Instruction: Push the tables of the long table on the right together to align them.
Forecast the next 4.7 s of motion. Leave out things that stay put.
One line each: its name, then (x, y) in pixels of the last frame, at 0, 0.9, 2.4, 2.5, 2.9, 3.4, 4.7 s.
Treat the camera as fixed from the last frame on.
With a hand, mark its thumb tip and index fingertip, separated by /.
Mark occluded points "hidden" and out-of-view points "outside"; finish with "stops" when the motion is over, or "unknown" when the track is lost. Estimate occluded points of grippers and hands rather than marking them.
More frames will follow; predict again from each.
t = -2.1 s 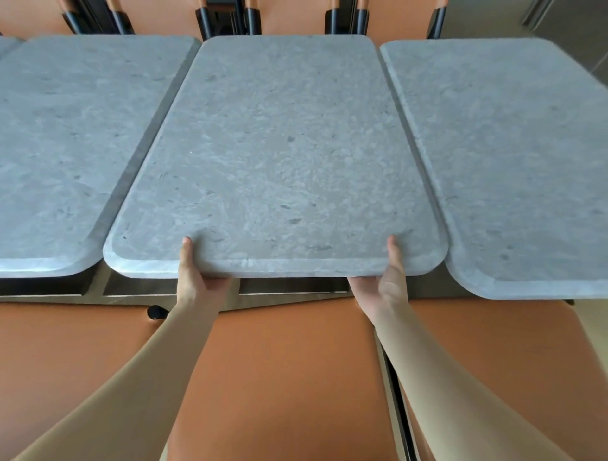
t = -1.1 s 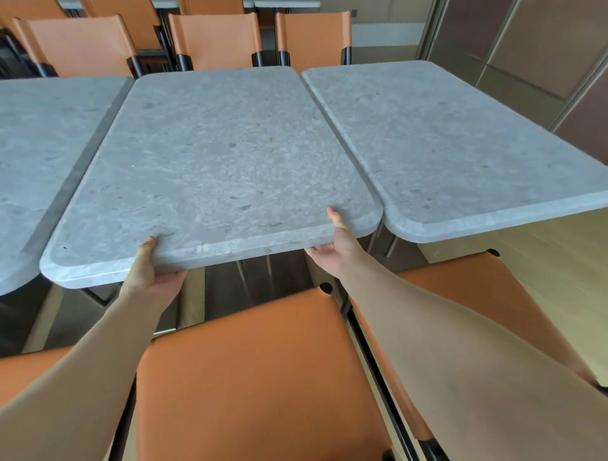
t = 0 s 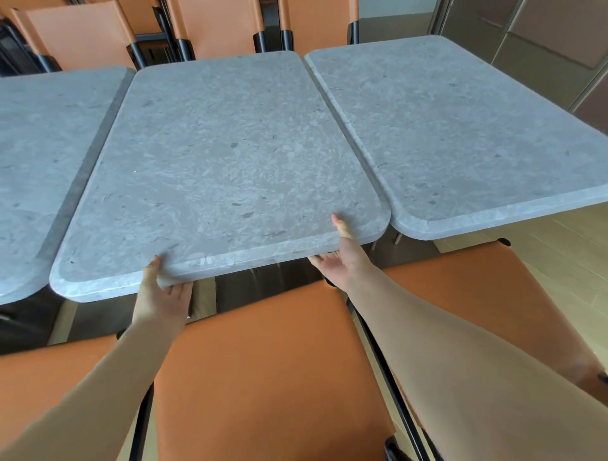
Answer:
grey stone-top table: (220, 157) (233, 155) (233, 155) (233, 155) (233, 155) (229, 145) (225, 153)
left hand: (162, 252)/(174, 259) (395, 203)/(403, 195) (385, 194)/(396, 178) (386, 192)/(395, 177) (288, 211)/(285, 192) (162, 287)/(193, 219) (164, 287)/(190, 230)
right hand: (327, 215)/(316, 223) (419, 247)/(432, 251) unknown

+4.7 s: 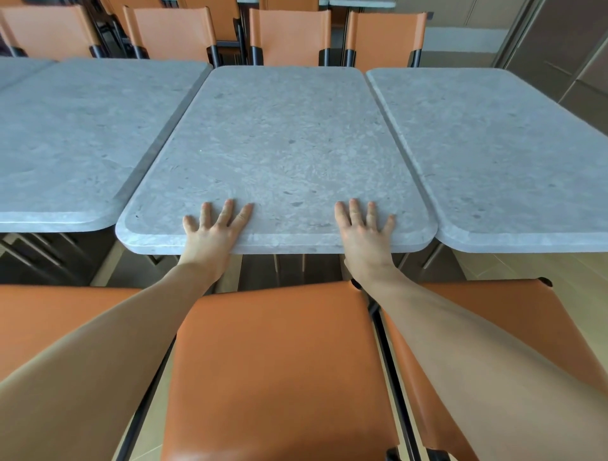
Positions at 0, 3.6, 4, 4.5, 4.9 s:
grey stone-top table: (283, 144) (270, 135) stops
left hand: (212, 247)/(245, 200) (273, 184)/(258, 170) (274, 183)/(260, 169) (273, 183)/(259, 169) (278, 198)/(279, 182)

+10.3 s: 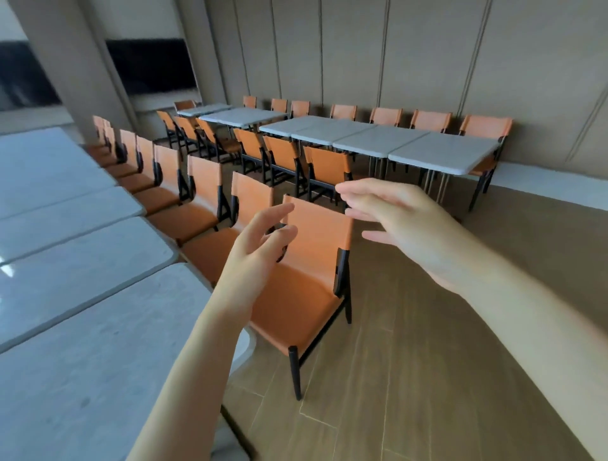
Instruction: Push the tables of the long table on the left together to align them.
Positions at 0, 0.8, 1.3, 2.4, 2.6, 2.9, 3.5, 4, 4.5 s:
left hand: (294, 226)/(300, 201) (301, 198)/(307, 191) (326, 168)/(332, 164) (357, 113)/(357, 109) (340, 110)/(341, 104) (321, 100)/(322, 96) (297, 99)/(296, 96) (284, 84)/(280, 82) (259, 88)/(254, 87)
right hand: (346, 191)/(329, 180) (343, 153)/(330, 152) (350, 135)/(342, 135) (374, 103)/(367, 97) (352, 96)/(346, 92) (329, 92)/(323, 88) (302, 90)/(298, 87) (285, 81)/(282, 78) (261, 87)/(259, 85)

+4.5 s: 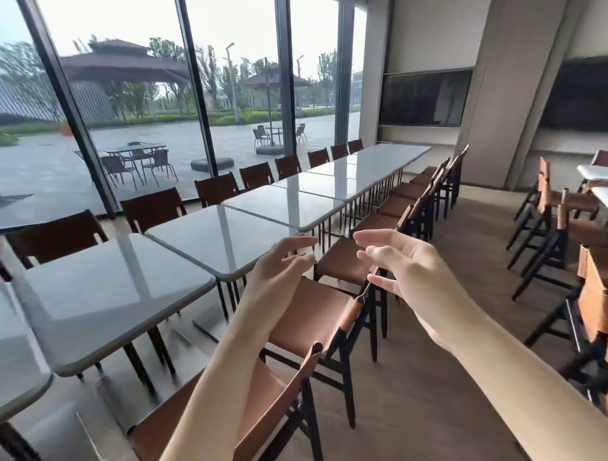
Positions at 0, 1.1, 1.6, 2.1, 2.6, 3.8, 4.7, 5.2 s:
left hand: (315, 252)/(323, 237) (340, 190)/(335, 182) (378, 201)/(378, 192) (343, 200)/(343, 195) (314, 171)/(316, 166) (400, 178)/(396, 177) (385, 169)/(386, 167) (405, 201)/(405, 200)
right hand: (369, 246)/(353, 237) (353, 176)/(346, 170) (393, 179)/(390, 174) (357, 187)/(353, 183) (325, 165)/(321, 163) (396, 173)/(391, 169) (391, 163)/(388, 159) (406, 193)/(401, 190)

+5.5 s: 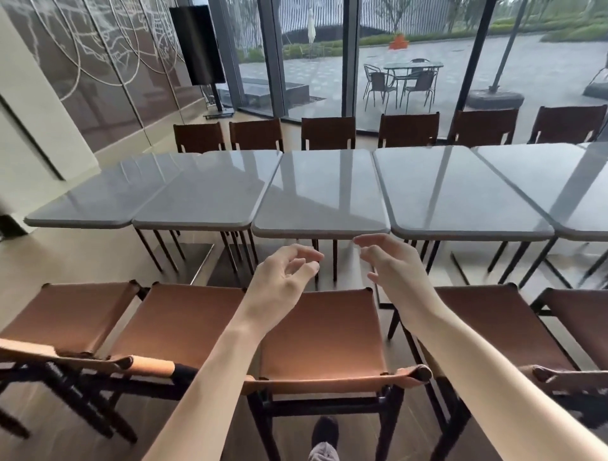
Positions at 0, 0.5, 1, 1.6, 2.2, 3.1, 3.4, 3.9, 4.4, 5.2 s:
grey stone-top table: (325, 188) (325, 188) (325, 188) (327, 198) (329, 199) (330, 199) (330, 200) (333, 199) (332, 195) (330, 191)
left hand: (316, 263)/(327, 259) (310, 215)/(312, 210) (318, 235)/(313, 217) (312, 237)/(311, 216) (313, 238)/(310, 216) (313, 240)/(314, 216) (312, 239)/(313, 216) (312, 237)/(314, 214) (313, 233)/(314, 210) (314, 227)/(315, 207)
right hand: (364, 248)/(350, 236) (332, 204)/(326, 195) (329, 225)/(334, 212) (328, 236)/(334, 216) (328, 237)/(335, 217) (329, 236)/(334, 216) (329, 237)/(334, 215) (330, 235)/(334, 214) (329, 230)/(334, 210) (329, 225)/(333, 207)

